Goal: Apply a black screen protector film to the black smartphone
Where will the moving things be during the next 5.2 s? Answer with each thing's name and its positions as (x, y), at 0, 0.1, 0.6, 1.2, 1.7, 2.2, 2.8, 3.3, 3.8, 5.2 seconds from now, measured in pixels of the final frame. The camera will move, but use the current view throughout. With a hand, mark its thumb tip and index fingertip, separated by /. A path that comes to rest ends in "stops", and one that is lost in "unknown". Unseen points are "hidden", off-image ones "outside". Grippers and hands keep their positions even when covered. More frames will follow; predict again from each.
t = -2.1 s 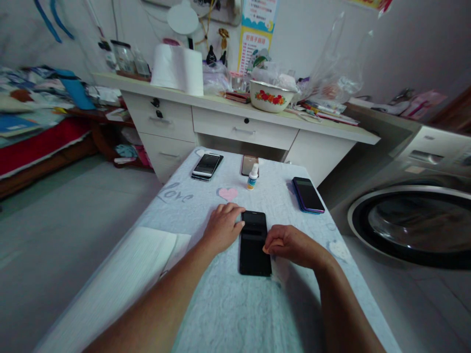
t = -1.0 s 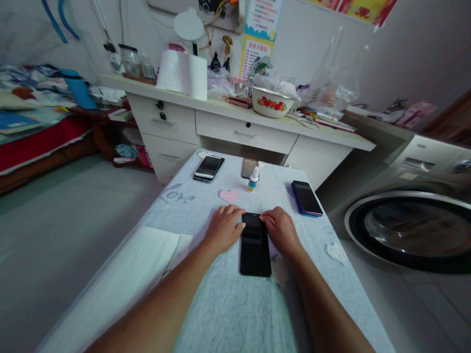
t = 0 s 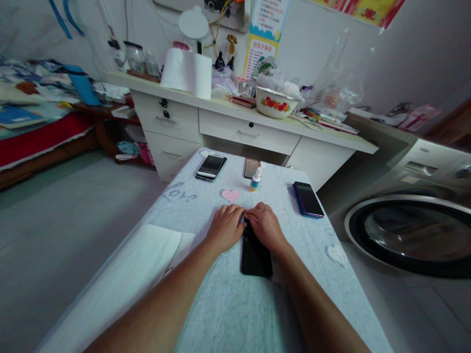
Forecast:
small orange wiping pad: hidden hidden (247, 233) (250, 228) (246, 252) (250, 237) (261, 218) (253, 221) (256, 240) (253, 260)
right hand: (249, 216)/(245, 217) (249, 217)/(244, 218) (251, 233)/(245, 236) (252, 227)/(246, 229) (251, 251)/(244, 257) (254, 237)/(247, 238) (264, 217)/(258, 217) (257, 221)/(250, 222) (260, 238)/(253, 242) (258, 255)/(251, 264)

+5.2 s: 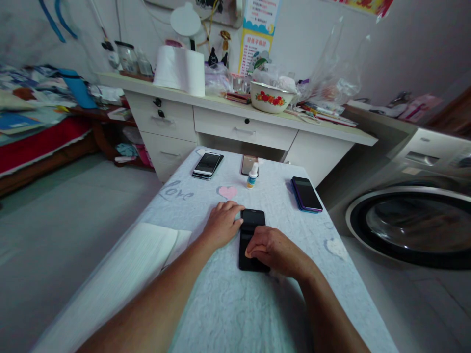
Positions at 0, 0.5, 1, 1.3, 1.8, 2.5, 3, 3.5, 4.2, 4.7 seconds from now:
small orange wiping pad: (248, 255) (253, 229) (259, 215) (262, 213) (259, 220) (258, 244) (258, 251) (257, 233) (259, 220) (259, 224)
right hand: (253, 250)/(247, 259) (256, 227)/(251, 229) (262, 213)/(258, 214) (265, 212)/(261, 212) (262, 219)/(257, 219) (262, 242)/(256, 245) (262, 249)/(256, 254) (261, 231)/(256, 233) (262, 218)/(258, 218) (262, 223)/(258, 224)

